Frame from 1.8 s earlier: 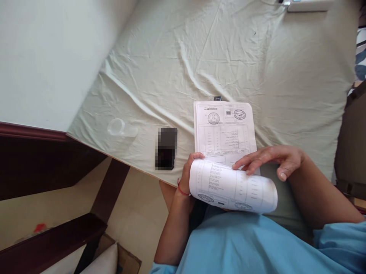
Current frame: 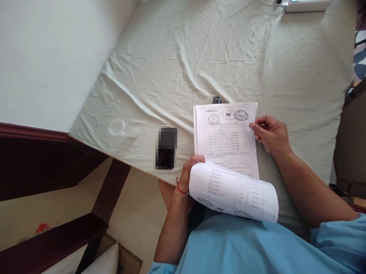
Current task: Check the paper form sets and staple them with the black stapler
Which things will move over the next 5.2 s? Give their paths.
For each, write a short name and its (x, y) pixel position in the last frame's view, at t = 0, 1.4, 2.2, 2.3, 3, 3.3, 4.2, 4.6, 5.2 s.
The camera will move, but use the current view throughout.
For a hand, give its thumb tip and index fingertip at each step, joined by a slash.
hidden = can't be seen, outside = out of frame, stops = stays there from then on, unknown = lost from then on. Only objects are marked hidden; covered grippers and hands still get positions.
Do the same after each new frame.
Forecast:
stack of printed paper forms: (229, 159) (230, 156) (230, 157) (230, 156) (231, 155) stops
right hand: (249, 123)/(255, 125) (254, 121)/(259, 123) (258, 117)/(264, 120) (258, 117)/(264, 120) (256, 122)/(255, 122) (253, 122)/(251, 122) (251, 122)/(251, 127) stops

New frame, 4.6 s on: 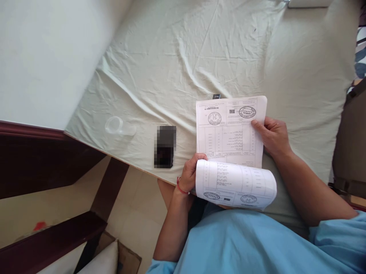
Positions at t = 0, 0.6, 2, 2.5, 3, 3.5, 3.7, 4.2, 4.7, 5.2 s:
stack of printed paper forms: (232, 152) (232, 153) (225, 146) (226, 157) (217, 152) (224, 147) (225, 144) (236, 156) (243, 167) (242, 168)
left hand: (205, 167)/(206, 163) (205, 167)/(206, 163) (204, 159)/(197, 149) (198, 166)/(199, 160) (194, 169)/(197, 161) (197, 157)/(197, 147) (199, 150)/(200, 142) (212, 147)/(213, 142) (218, 145)/(222, 145) (222, 146)/(224, 148)
right hand: (251, 121)/(250, 127) (251, 121)/(250, 126) (252, 120)/(252, 119) (254, 117)/(254, 116) (236, 141)/(231, 138) (248, 157)/(245, 159) (249, 154)/(245, 156) (249, 112)/(249, 92) (223, 126)/(222, 129) (216, 133)/(220, 139)

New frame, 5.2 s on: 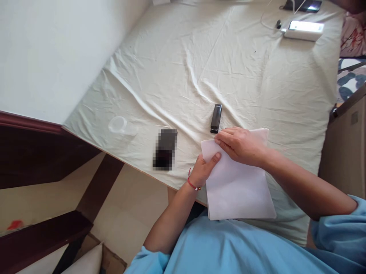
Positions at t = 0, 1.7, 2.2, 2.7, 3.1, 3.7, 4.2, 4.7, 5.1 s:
stack of printed paper forms: (237, 174) (233, 171) (235, 176) (238, 170) (230, 148) (225, 150) (225, 149) (219, 146) (221, 149)
left hand: (221, 153)/(221, 154) (213, 144)/(212, 149) (210, 147)/(213, 154) (209, 148)/(208, 158) (202, 160)/(204, 161) (193, 168)/(194, 172) (192, 168)/(193, 175) (192, 168)/(192, 176) (190, 167)/(193, 172)
right hand: (216, 141)/(219, 146) (225, 125)/(212, 117) (224, 128)/(215, 119) (270, 149)/(257, 144) (249, 132)/(248, 132) (249, 129)/(250, 136) (249, 129)/(250, 133) (243, 131)/(247, 133) (244, 133)/(248, 136)

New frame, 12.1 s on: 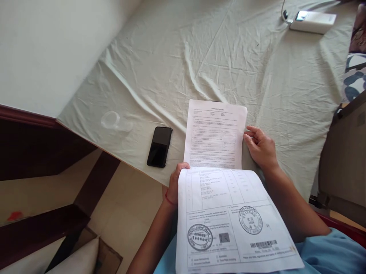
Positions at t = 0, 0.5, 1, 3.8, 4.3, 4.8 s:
right hand: (244, 136)/(245, 128) (242, 137)/(244, 140) (239, 137)/(243, 143) (246, 133)/(245, 131) (239, 137)/(243, 142) (242, 137)/(244, 141)

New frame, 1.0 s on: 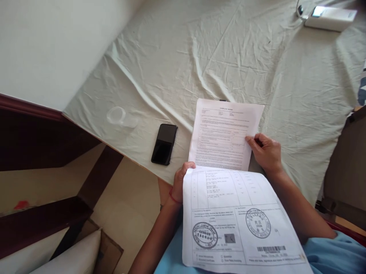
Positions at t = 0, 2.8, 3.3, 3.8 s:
right hand: (246, 138)/(250, 144) (253, 134)/(252, 132) (246, 138)/(250, 143) (249, 138)/(251, 142)

